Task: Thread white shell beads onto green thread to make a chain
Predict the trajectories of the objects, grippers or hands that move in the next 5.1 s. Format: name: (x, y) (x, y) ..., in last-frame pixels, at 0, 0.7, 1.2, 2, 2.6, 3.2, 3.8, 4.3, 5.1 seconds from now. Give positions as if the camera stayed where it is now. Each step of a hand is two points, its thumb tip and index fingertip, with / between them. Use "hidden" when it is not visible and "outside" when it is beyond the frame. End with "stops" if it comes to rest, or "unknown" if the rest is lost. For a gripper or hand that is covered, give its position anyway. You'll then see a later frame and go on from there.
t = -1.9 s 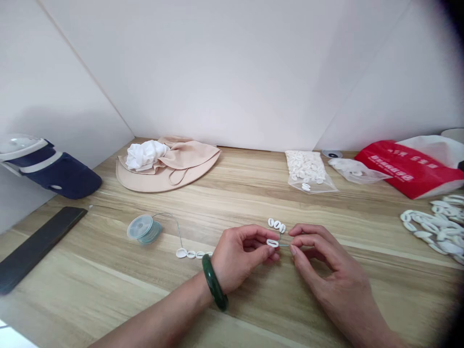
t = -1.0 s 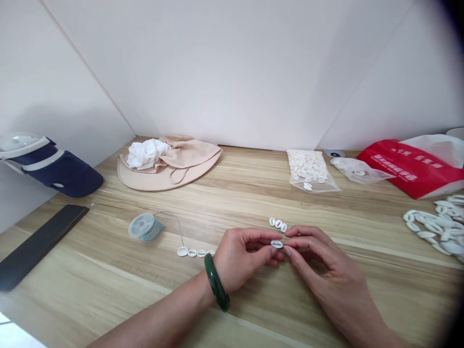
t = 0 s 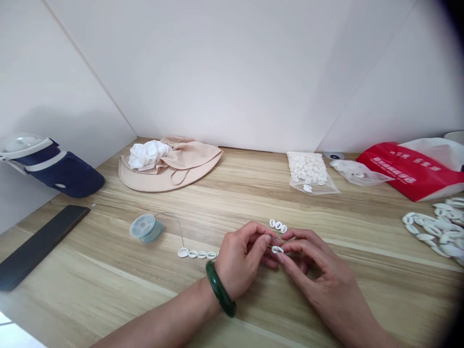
left hand: (275, 236)/(279, 241) (297, 257)/(287, 237) (290, 251)/(284, 243) (285, 251)/(281, 234) (283, 252)/(283, 239) (283, 252)/(282, 240) (284, 252)/(283, 241) (282, 248)/(286, 243) (285, 247)/(286, 256)
right hand: (283, 254)/(282, 255) (288, 248)/(287, 253) (294, 246)/(290, 251) (289, 253)/(285, 254) (286, 254)/(284, 257) (289, 252)/(288, 256) (288, 256)/(282, 255) (290, 251)/(287, 252) (286, 254)/(284, 255)

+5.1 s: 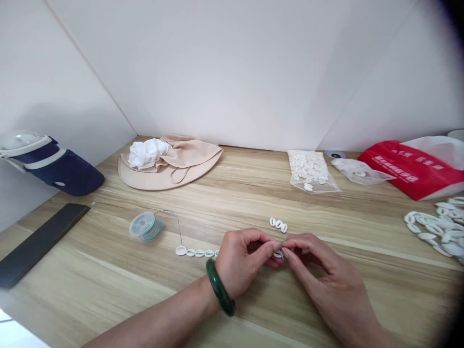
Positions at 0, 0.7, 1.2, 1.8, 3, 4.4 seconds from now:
white cowrie shell bead: (278, 254) (277, 245) (277, 246) (276, 245) (277, 245) (277, 249)
left hand: (285, 245)/(286, 255) (281, 252)/(284, 238) (281, 252)/(284, 238) (279, 251)/(284, 239) (284, 250)/(283, 239) (281, 250)/(287, 237)

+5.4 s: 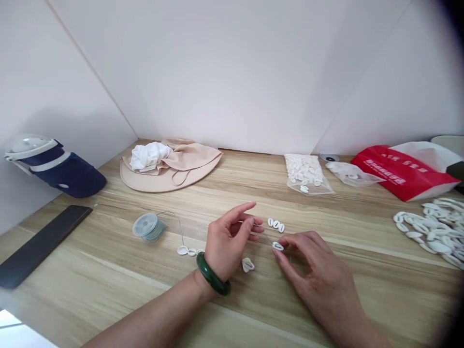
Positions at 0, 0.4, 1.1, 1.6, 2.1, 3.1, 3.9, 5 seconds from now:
white cowrie shell bead: (278, 246) (270, 263) (263, 274) stops
white cowrie shell bead: (281, 228) (281, 228) (281, 228) (281, 228) hidden hidden (269, 235) (273, 238)
green thread: (265, 237) (257, 239) (287, 253) (291, 295) (291, 295) (280, 253) (286, 240) (285, 243)
left hand: (257, 220)/(256, 205) (244, 207)/(245, 196) (267, 240)/(286, 228) (282, 233)/(289, 224) (278, 234)/(284, 235) (283, 242)/(275, 252) (268, 232)/(277, 232) (273, 233)/(280, 235)
right hand: (280, 251)/(281, 247) (275, 262)/(281, 266) (294, 248)/(290, 256) (344, 296)/(336, 298) (323, 265)/(321, 272) (281, 253)/(281, 265) (293, 245)/(294, 251) (290, 247)/(292, 252)

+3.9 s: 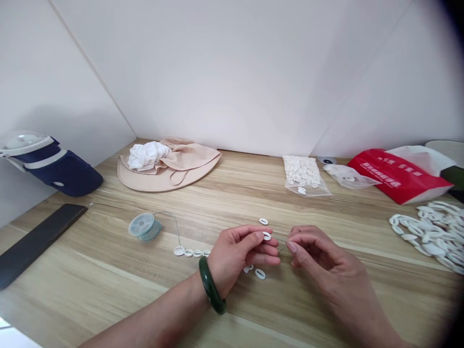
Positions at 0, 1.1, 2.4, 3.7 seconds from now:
green thread: (283, 241) (282, 244) (279, 247) (276, 250)
left hand: (266, 232)/(274, 233) (270, 234)/(277, 236) (273, 236)/(278, 238) (277, 243)/(271, 254)
right hand: (290, 246)/(291, 252) (287, 248)/(289, 253) (284, 250)/(286, 259) (278, 252)/(279, 256)

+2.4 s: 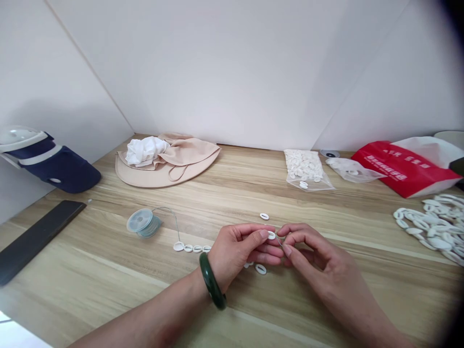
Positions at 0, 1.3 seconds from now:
left hand: (274, 231)/(279, 233) (278, 238)/(272, 249)

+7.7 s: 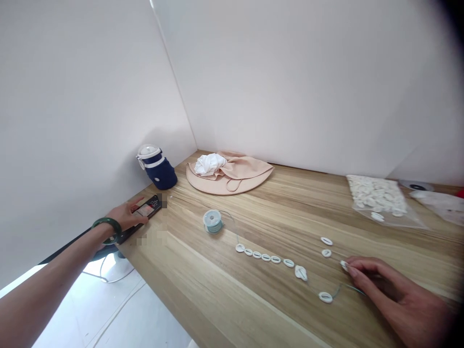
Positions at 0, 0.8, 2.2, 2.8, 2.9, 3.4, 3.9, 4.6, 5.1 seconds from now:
white cowrie shell bead: (345, 266) (358, 259) (345, 256) stops
green thread: (341, 285) (345, 259) (357, 261) (358, 261) (360, 261) (364, 262) (364, 264) (361, 261) (357, 263)
black smartphone: (144, 213) (182, 201) stops
left hand: (147, 216)/(145, 202) (342, 250)/(342, 244) (355, 252)/(355, 255) (354, 256)/(350, 253) (355, 257)/(350, 250) (357, 263)/(353, 252) (365, 266)/(360, 255) (358, 261)/(361, 256) (353, 257)/(354, 263)
right hand: (346, 272)/(350, 269) (369, 270)/(366, 271) (363, 270)/(357, 269) (368, 269)/(366, 271) (370, 269)/(370, 276) (371, 267)/(373, 278) (373, 266)/(373, 278) (375, 267)/(373, 276) (367, 268)/(364, 276)

